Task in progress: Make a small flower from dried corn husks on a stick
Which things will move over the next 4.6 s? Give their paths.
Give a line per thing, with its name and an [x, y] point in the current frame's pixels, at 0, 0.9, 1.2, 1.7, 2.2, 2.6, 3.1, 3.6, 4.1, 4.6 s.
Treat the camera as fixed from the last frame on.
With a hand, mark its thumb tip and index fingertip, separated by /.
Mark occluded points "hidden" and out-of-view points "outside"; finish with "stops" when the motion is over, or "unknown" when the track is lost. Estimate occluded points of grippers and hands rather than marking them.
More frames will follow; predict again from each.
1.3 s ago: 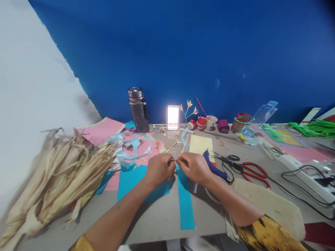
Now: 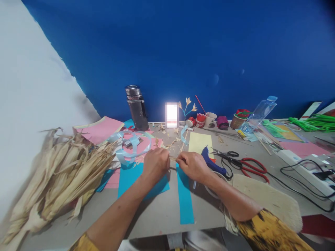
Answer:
small corn husk strip: [173, 159] [176, 152] [178, 158] [175, 158] [177, 158] [176, 150] [175, 158] [177, 156] stops
left hand: [165, 155]/[165, 159] [167, 157]/[168, 164] [175, 159]/[175, 166] [172, 160]/[171, 167] [172, 160]/[173, 164] [173, 153]/[175, 151] [174, 159]/[172, 162] [177, 159]/[178, 161] [180, 156]/[175, 164] [177, 154]/[175, 159]
right hand: [179, 159]/[179, 163] [187, 153]/[181, 143] [182, 158]/[179, 160] [178, 159]/[177, 161] [179, 159]/[180, 164] [179, 152]/[180, 159] [180, 160]/[173, 160] [177, 157]/[179, 159] stops

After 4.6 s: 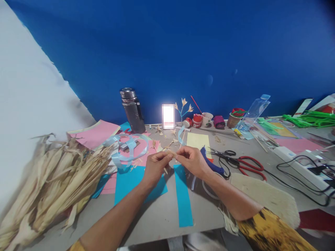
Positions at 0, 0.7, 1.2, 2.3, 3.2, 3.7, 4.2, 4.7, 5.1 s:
black-handled scissors: [222, 154] [222, 154] [222, 154] [233, 140] [175, 162] [175, 161] [176, 162] [185, 150] [186, 150]
small corn husk strip: [174, 155] [174, 160] [169, 155] [165, 148] [155, 143] [158, 146] [164, 151] [170, 154] [176, 161]
left hand: [174, 155]/[173, 161] [176, 162]/[173, 165] [172, 157]/[169, 157] [167, 152]/[162, 153] [156, 145]/[153, 146] [160, 148]/[157, 152] [166, 152]/[160, 157] [172, 157]/[169, 154] [178, 167]/[176, 160]
right hand: [175, 156]/[177, 159] [177, 161]/[178, 163] [217, 129]/[215, 132] [226, 135]/[222, 142] [178, 170]/[181, 177] [178, 168]/[179, 176] [180, 166]/[183, 177] [177, 161]/[178, 152] [179, 160]/[181, 157]

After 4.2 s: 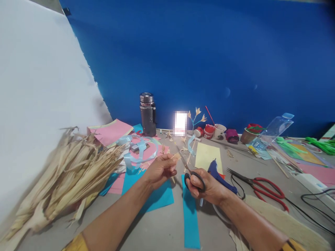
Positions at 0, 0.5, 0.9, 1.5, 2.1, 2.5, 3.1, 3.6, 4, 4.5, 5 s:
black-handled scissors: [188, 172] [198, 160] [199, 161] [198, 161] [197, 166] [200, 165] [202, 162] [203, 161] [202, 163] [198, 165] [197, 168]
small corn husk strip: [176, 158] [182, 162] [187, 171] [187, 169] [189, 175] [188, 175] [189, 174] [189, 172] [189, 174] [187, 175] [190, 179]
left hand: [179, 160]/[172, 163] [184, 166]/[180, 161] [189, 177]/[187, 169] [190, 170]/[183, 174] [191, 174]/[185, 175] [184, 170]/[181, 174] [184, 168]/[182, 172] [186, 171]/[183, 174] [190, 175]/[187, 177] [193, 176]/[186, 179] [195, 181]/[186, 182]
right hand: [194, 177]/[194, 190] [190, 170]/[190, 161] [191, 170]/[192, 167] [189, 172]/[191, 166] [189, 178]/[192, 172] [191, 179]/[193, 172] [192, 175]/[194, 170] [193, 173]/[195, 169] [192, 175]/[195, 170] [189, 178]/[192, 172] [188, 183]/[192, 175]

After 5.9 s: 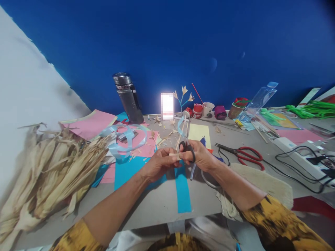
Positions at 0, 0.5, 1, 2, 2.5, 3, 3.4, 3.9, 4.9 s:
black-handled scissors: [186, 144] [186, 143] [175, 154] [174, 155] [175, 154] [175, 157] stops
small corn husk strip: [175, 155] [173, 147] [161, 140] [160, 141] [158, 139] [157, 142] stops
left hand: [177, 157]/[171, 161] [176, 151]/[174, 152] [163, 142]/[160, 144] [163, 143]/[159, 146] [158, 141]/[156, 136] [157, 142]/[155, 135] [157, 142]/[155, 135] [157, 141]/[155, 135] [159, 145]/[158, 134]
right hand: [180, 156]/[182, 150] [177, 151]/[180, 148] [173, 158]/[175, 168] [170, 163]/[180, 171] [175, 158]/[176, 171] [173, 164]/[178, 174] [172, 165]/[178, 174] stops

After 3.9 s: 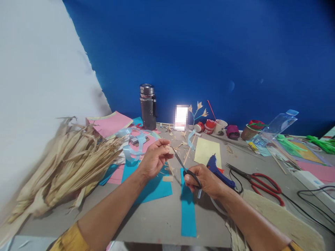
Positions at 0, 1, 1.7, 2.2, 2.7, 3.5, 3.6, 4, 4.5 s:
black-handled scissors: [186, 169] [186, 171] [187, 173] [187, 169] [196, 159] [195, 159] [195, 159] [193, 162] [194, 159]
small corn husk strip: [170, 150] [169, 151] [169, 152] [172, 157] [181, 164] [183, 164] [184, 166] [186, 172] [183, 164]
left hand: [171, 149]/[169, 142] [172, 154]/[171, 143] [173, 156]/[173, 144] [174, 154]/[173, 144] [181, 163]/[179, 158] [182, 164]/[180, 161] [182, 166]/[181, 162] [186, 174]/[184, 175] [185, 163]/[179, 162]
right hand: [182, 177]/[188, 188] [183, 178]/[187, 190] [184, 181]/[190, 191] [187, 175]/[188, 189] [185, 167]/[186, 164] [186, 166]/[187, 165] [188, 166]/[188, 164] [185, 172]/[188, 168] [186, 166]/[188, 167]

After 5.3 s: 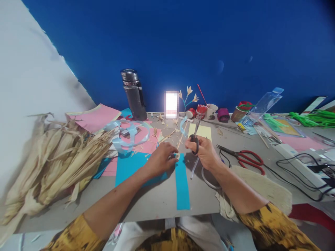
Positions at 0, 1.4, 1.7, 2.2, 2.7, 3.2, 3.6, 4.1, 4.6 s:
black-handled scissors: [194, 137] [191, 140] [191, 138] [188, 143] [187, 143] [188, 143] [191, 141] [177, 152] [176, 154]
small corn husk strip: [177, 156] [174, 151] [173, 163] hidden hidden hidden hidden [160, 167] [160, 167]
small corn husk piece: [161, 165] [161, 165] [164, 162] [170, 157] [176, 152] [176, 149] [178, 149] [165, 140] [164, 139]
left hand: [177, 159]/[178, 156] [178, 148]/[174, 149] [175, 162]/[173, 161] [174, 162]/[174, 163] [175, 148]/[172, 150] [175, 145]/[173, 147] [176, 145]/[174, 151] [167, 139]/[163, 143] [167, 139]/[163, 144]
right hand: [186, 143]/[186, 144] [182, 146]/[184, 145] [182, 147]/[185, 145] [180, 152]/[182, 149] [179, 153]/[181, 151] [181, 149]/[181, 150] [179, 150]/[183, 148] [174, 158]/[176, 168] [173, 160]/[181, 171]

